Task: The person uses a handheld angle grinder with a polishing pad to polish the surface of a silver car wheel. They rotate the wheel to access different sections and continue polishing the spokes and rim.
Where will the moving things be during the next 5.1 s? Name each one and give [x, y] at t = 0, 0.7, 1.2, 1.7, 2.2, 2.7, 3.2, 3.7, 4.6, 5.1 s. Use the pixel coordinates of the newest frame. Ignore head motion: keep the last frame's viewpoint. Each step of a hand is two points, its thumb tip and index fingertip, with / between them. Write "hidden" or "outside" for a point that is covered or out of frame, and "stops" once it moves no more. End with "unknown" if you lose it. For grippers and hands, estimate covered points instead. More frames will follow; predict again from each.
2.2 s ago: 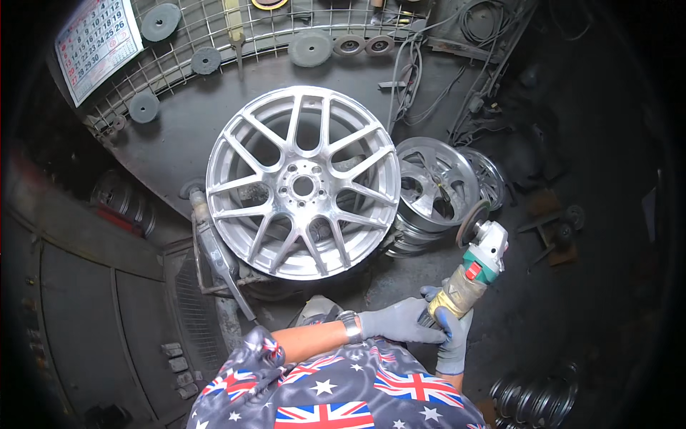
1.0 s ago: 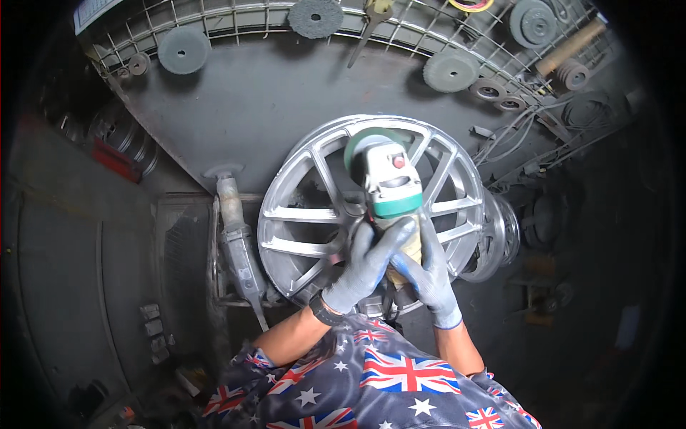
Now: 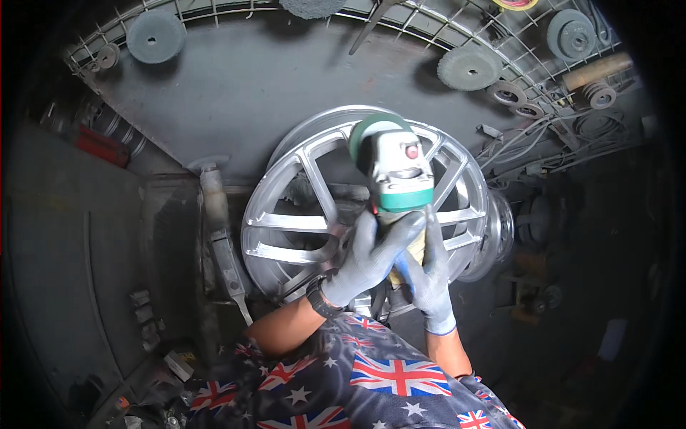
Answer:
angle grinder with green polishing pad: [402, 193] [386, 192] [417, 189] [399, 187] [419, 187] [424, 194] [436, 195] [420, 198] [419, 194] [423, 193]
left hand: [410, 231]/[405, 208] [396, 237]/[395, 207] [422, 219]/[418, 198] [405, 234]/[412, 212] [417, 232]/[423, 203] [425, 220]/[422, 198] [439, 223]/[439, 198] [425, 226]/[424, 203] [427, 221]/[423, 205] [429, 226]/[432, 205]
right hand: [395, 255]/[421, 203] [385, 257]/[413, 199] [405, 248]/[431, 202] [394, 250]/[424, 197] [406, 249]/[433, 204] [409, 252]/[441, 207] [415, 252]/[439, 213] [405, 257]/[434, 212] [406, 254]/[435, 207] [409, 252]/[441, 209]

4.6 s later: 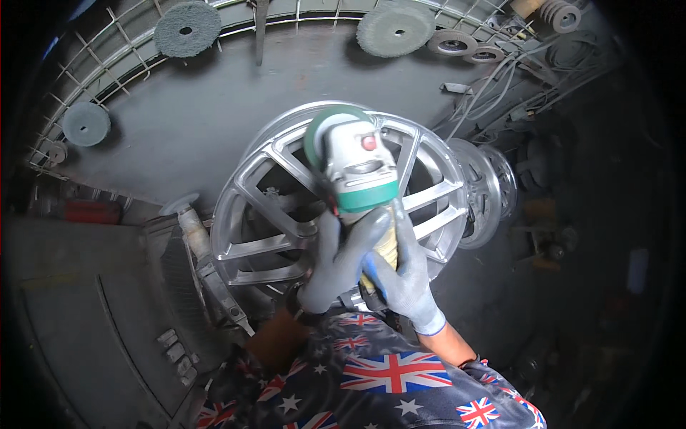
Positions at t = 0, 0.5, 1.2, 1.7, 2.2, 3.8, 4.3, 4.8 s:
angle grinder with green polishing pad: [364, 190] [372, 186] [379, 183] [357, 184] [345, 189] [354, 181] [331, 188] [349, 179]
left hand: [377, 219]/[375, 199] [385, 221]/[386, 196] [389, 217]/[389, 191] [376, 231]/[373, 202] [367, 238]/[367, 212] [367, 233]/[363, 202] [359, 237]/[353, 206] [364, 230]/[365, 202]
right hand: [365, 260]/[389, 198] [370, 254]/[398, 197] [375, 251]/[400, 197] [361, 256]/[384, 194] [355, 260]/[375, 196] [353, 259]/[378, 195] [342, 263]/[364, 194] [349, 254]/[375, 191]

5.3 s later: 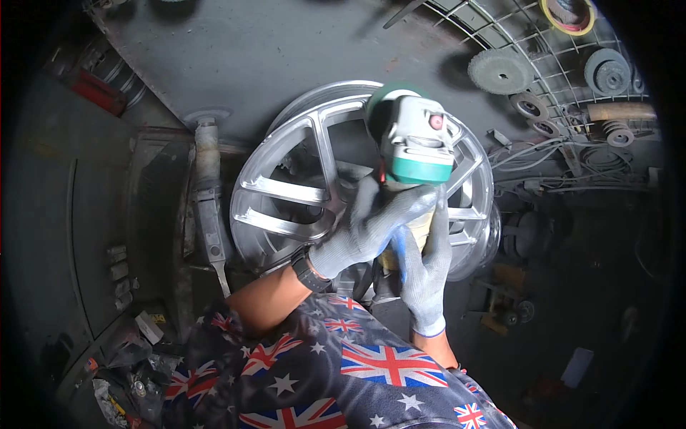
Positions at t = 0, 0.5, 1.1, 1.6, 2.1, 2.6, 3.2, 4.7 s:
angle grinder with green polishing pad: [418, 166] [435, 172] [424, 175] [428, 177] [425, 176] [449, 183] [424, 175] [414, 172]
left hand: [412, 217]/[431, 194] [426, 220]/[444, 198] [416, 212]/[415, 188] [420, 210]/[419, 186] [421, 210]/[421, 184] [445, 211]/[447, 189] [421, 211]/[419, 185] [409, 224]/[425, 200]
right hand: [397, 234]/[436, 186] [409, 235]/[446, 193] [404, 238]/[443, 194] [406, 237]/[446, 194] [406, 237]/[445, 194] [421, 238]/[453, 202] [403, 237]/[442, 192] [395, 239]/[435, 189]

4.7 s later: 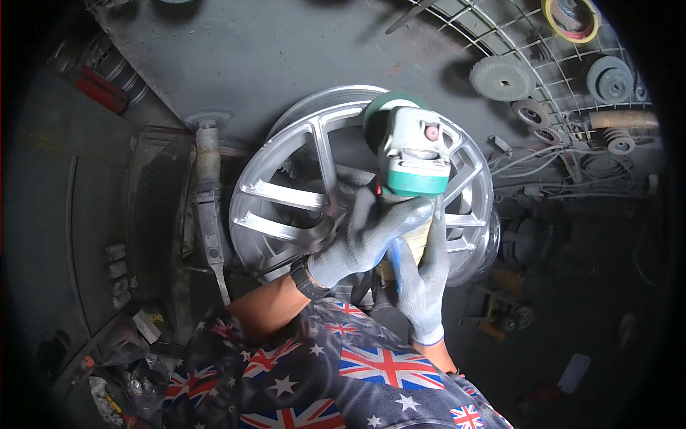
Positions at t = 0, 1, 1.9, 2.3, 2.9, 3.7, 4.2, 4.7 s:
angle grinder with green polishing pad: [414, 179] [418, 171] [443, 172] [416, 172] [407, 179] [394, 187] [405, 184] [428, 183]
left hand: [407, 230]/[423, 207] [409, 224]/[427, 196] [429, 215]/[444, 188] [415, 224]/[429, 199] [402, 229]/[410, 203] [399, 237]/[406, 202] [405, 235]/[414, 203] [406, 234]/[423, 212]
right hand: [394, 245]/[434, 196] [392, 238]/[431, 192] [417, 231]/[451, 196] [398, 251]/[438, 193] [386, 259]/[428, 199] [385, 263]/[427, 200] [393, 262]/[430, 201] [402, 259]/[441, 205]

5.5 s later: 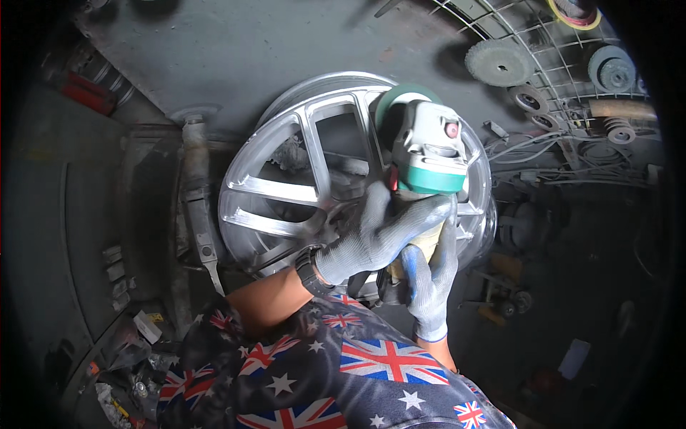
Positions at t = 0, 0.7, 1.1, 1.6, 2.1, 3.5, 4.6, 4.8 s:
angle grinder with green polishing pad: [431, 177] [446, 180] [435, 177] [448, 181] [439, 181] [439, 184] [419, 177] [409, 172]
left hand: [415, 226]/[433, 204] [438, 227]/[451, 199] [416, 226]/[433, 204] [434, 215]/[436, 191] [421, 219]/[423, 190] [424, 219]/[435, 193] [424, 215]/[418, 189] [418, 206]/[413, 186]

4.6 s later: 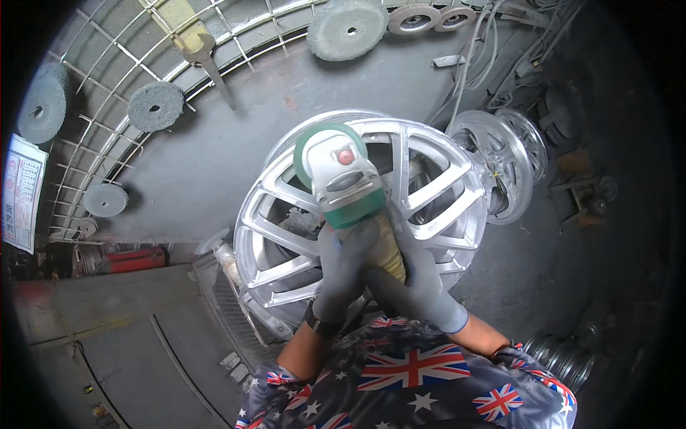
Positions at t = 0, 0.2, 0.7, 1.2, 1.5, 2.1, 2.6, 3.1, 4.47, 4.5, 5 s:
angle grinder with green polishing pad: [353, 204] [335, 211] [319, 217] [333, 205] [336, 205] [294, 244] [374, 187] [368, 186] [422, 183] [434, 183] [464, 220]
left hand: [374, 234]/[367, 209] [360, 233]/[360, 211] [335, 242]/[345, 219] [351, 237]/[356, 222] [360, 235]/[362, 214] [309, 259]/[329, 232] [386, 219]/[386, 188] [388, 231]/[380, 206] [438, 207]/[440, 182] [450, 207]/[452, 183] [476, 248]/[471, 220]
right hand: [369, 273]/[387, 202] [364, 275]/[381, 201] [356, 286]/[368, 209] [361, 281]/[371, 210] [365, 279]/[375, 206] [340, 301]/[330, 232] [383, 264]/[405, 199] [376, 269]/[392, 199] [424, 253]/[445, 196] [434, 249]/[455, 198] [449, 271]/[452, 229]

